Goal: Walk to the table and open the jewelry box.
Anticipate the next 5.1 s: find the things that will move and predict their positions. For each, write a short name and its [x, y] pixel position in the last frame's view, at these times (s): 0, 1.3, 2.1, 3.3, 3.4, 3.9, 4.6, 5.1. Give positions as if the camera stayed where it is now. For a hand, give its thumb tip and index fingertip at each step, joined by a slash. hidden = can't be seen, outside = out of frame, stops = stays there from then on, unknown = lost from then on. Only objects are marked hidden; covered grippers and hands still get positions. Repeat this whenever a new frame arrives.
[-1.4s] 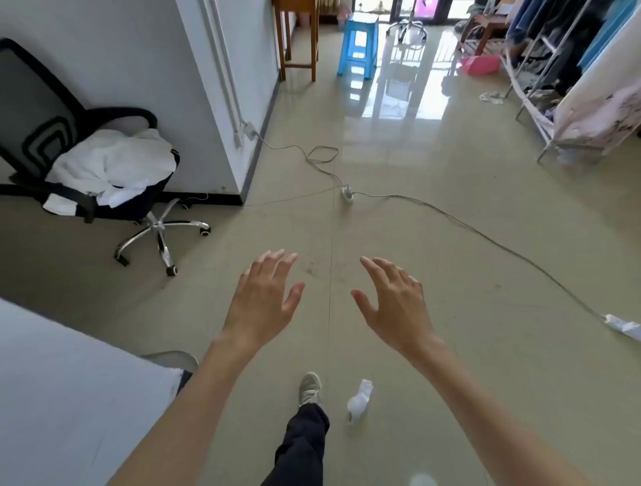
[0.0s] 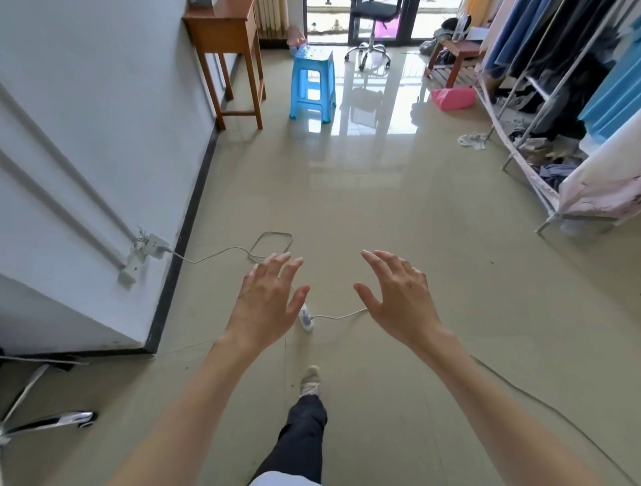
left hand: [304, 287]/[297, 260] [336, 51]/[327, 58] [308, 14]/[304, 11] outside outside outside outside outside
right hand: [358, 284]/[366, 254] [357, 48]/[354, 40] [323, 9]/[321, 3] outside outside outside outside outside

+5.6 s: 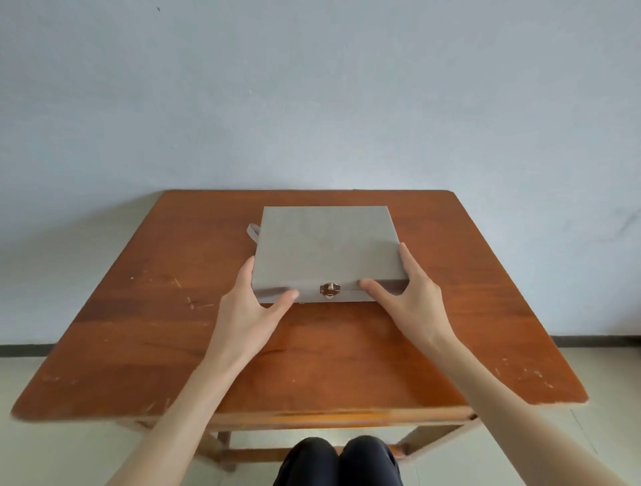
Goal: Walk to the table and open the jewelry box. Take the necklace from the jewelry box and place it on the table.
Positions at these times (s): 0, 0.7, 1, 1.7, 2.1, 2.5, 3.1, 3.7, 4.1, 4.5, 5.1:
gray jewelry box: [327, 253] [333, 293] [335, 296] [327, 298] [330, 307] [330, 267] [321, 209] [322, 202] stops
brown cord necklace with white disc pendant: hidden hidden hidden hidden hidden [277, 143] [277, 143] [277, 143] [275, 136] [274, 137] [251, 66]
left hand: [296, 289]/[260, 248] [325, 355]/[316, 317] [332, 359]/[316, 317] [277, 339]/[243, 292] [264, 304]/[228, 263] [256, 230]/[237, 179] [269, 154]/[253, 111] [273, 142]/[260, 112] [272, 141]/[263, 139] [263, 128]/[262, 132] [240, 71]/[241, 74]
right hand: [364, 277]/[391, 240] [381, 331]/[408, 284] [380, 329]/[408, 282] [384, 331]/[408, 292] [413, 299]/[420, 272] [418, 212]/[420, 182] [378, 138]/[382, 116] [372, 130]/[383, 114] [294, 132]/[297, 131] [296, 123]/[297, 131] [286, 86]/[285, 89]

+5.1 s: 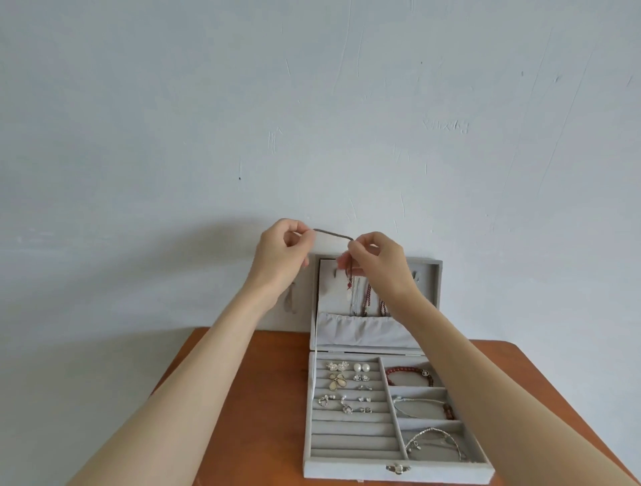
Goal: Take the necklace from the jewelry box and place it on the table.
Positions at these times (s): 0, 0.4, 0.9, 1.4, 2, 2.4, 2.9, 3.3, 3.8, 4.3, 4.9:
brown cord necklace with white disc pendant: [330, 236] [263, 305] [195, 354] [209, 355] [203, 364] [213, 379] stops
thin silver necklace with whale-tail pendant: [354, 294] [354, 294] [354, 294] [354, 294] [354, 294] [354, 294] [354, 294] [354, 295] [357, 292] [380, 269] [355, 288]
left hand: [309, 232]/[312, 236] [256, 298]/[253, 320] [182, 306]/[188, 311] [207, 318]/[205, 322] [197, 325]/[200, 338] [204, 332]/[210, 323] [320, 306]/[327, 294] [332, 308]/[335, 303] [336, 289]/[339, 287] [373, 268]/[373, 271] [343, 284]/[345, 294]
right hand: [352, 246]/[352, 250] [292, 315]/[298, 325] [215, 377]/[207, 382] [234, 369]/[225, 374] [246, 382]/[242, 386] [261, 368]/[263, 368] [370, 301]/[363, 296] [366, 279]/[364, 283] [370, 257]/[366, 264] [383, 249]/[385, 254] [371, 269]/[374, 279]

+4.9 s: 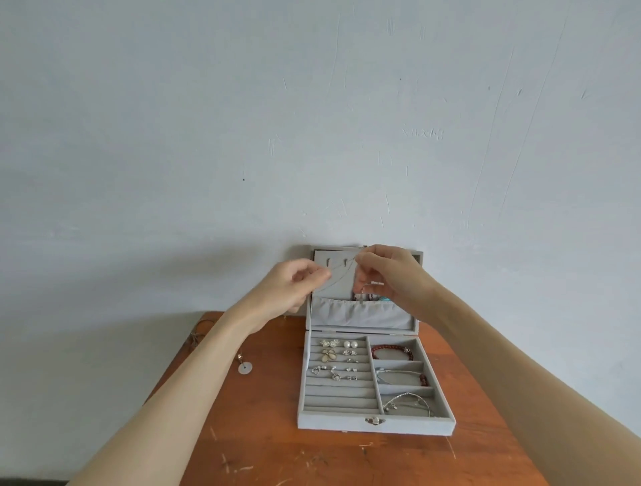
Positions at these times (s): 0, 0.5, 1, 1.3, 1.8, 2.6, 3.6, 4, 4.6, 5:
thin silver necklace with whale-tail pendant: [340, 273] [286, 330] [287, 373] [284, 358] [273, 331] [245, 332] [255, 339] stops
dark red beaded necklace: [360, 280] [360, 280] [360, 280] [360, 280] [360, 280] [360, 280] [360, 280] [360, 280] [366, 278] [363, 267]
left hand: [330, 269]/[333, 278] [260, 319]/[269, 316] [237, 325]/[248, 332] [285, 355]/[296, 345] [262, 328]/[264, 345] [236, 307]/[233, 317] [268, 309]/[269, 304] [334, 290]/[333, 285] [354, 289]/[351, 295] [350, 258]/[349, 263]
right hand: [354, 257]/[356, 265] [318, 313]/[326, 317] [286, 351]/[280, 350] [289, 327]/[292, 327] [287, 332]/[290, 334] [262, 338]/[256, 344] [318, 316]/[313, 316] [371, 288]/[369, 285] [377, 274]/[376, 280] [375, 254]/[375, 256]

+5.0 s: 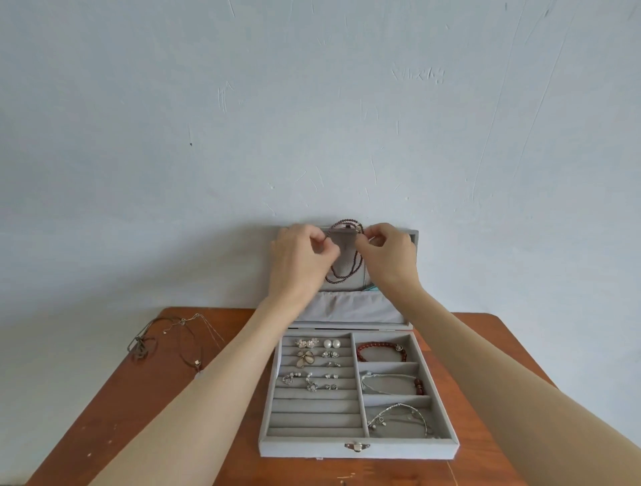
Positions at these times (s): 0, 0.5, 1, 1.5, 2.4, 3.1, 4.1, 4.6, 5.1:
dark red beaded necklace: [345, 251] [293, 270] [254, 276] [200, 315] [246, 362] [240, 355] stops
silver chain necklace with small round pendant: [367, 260] [367, 260] [367, 260] [367, 260] [367, 260] [367, 260] [367, 260] [366, 262] [357, 226]
left hand: [328, 239]/[327, 246] [262, 250]/[267, 256] [198, 254]/[182, 286] [157, 233]/[167, 226] [237, 310]/[245, 307] [238, 315]/[252, 308] [366, 266]/[355, 265] [350, 260]/[349, 263] [344, 218]/[346, 220]
right hand: [360, 234]/[359, 236] [329, 255]/[328, 262] [308, 276]/[313, 277] [221, 366]/[213, 400] [239, 379]/[229, 384] [278, 377]/[271, 376] [385, 254]/[383, 258] [385, 249]/[382, 261] [379, 233]/[375, 242]

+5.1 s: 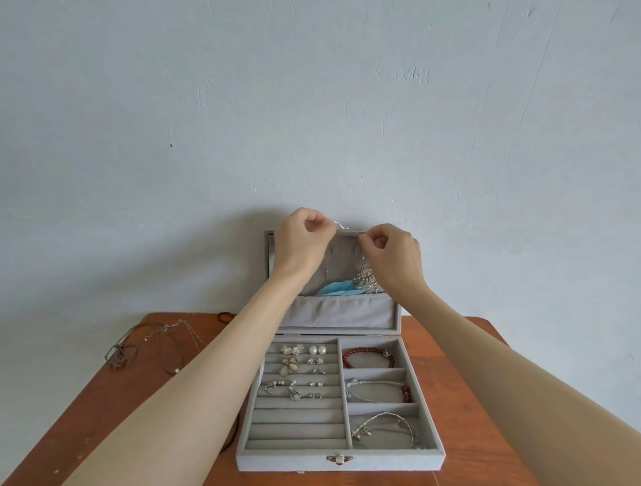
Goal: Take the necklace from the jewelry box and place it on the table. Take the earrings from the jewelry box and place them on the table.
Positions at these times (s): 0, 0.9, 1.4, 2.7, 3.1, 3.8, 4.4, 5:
silver chain necklace with small round pendant: [342, 229] [218, 346] [139, 389] [147, 387] [152, 392] stops
dreamcatcher necklace with blue feathers: [357, 283] [357, 283] [357, 283] [357, 283] [357, 283] [357, 283] [378, 277] [380, 274]
left hand: [329, 221]/[331, 223] [218, 307]/[227, 308] [134, 349]/[122, 359] [146, 341]/[146, 345] [169, 334]/[180, 333] [355, 276]/[355, 259] [369, 260]/[372, 264] [361, 236]/[365, 238]
right hand: [365, 236]/[362, 245] [258, 364]/[248, 370] [158, 434]/[147, 424] [164, 410]/[165, 408] [224, 367]/[213, 367] [394, 271]/[383, 274] [376, 256]/[374, 270] [383, 246]/[375, 253]

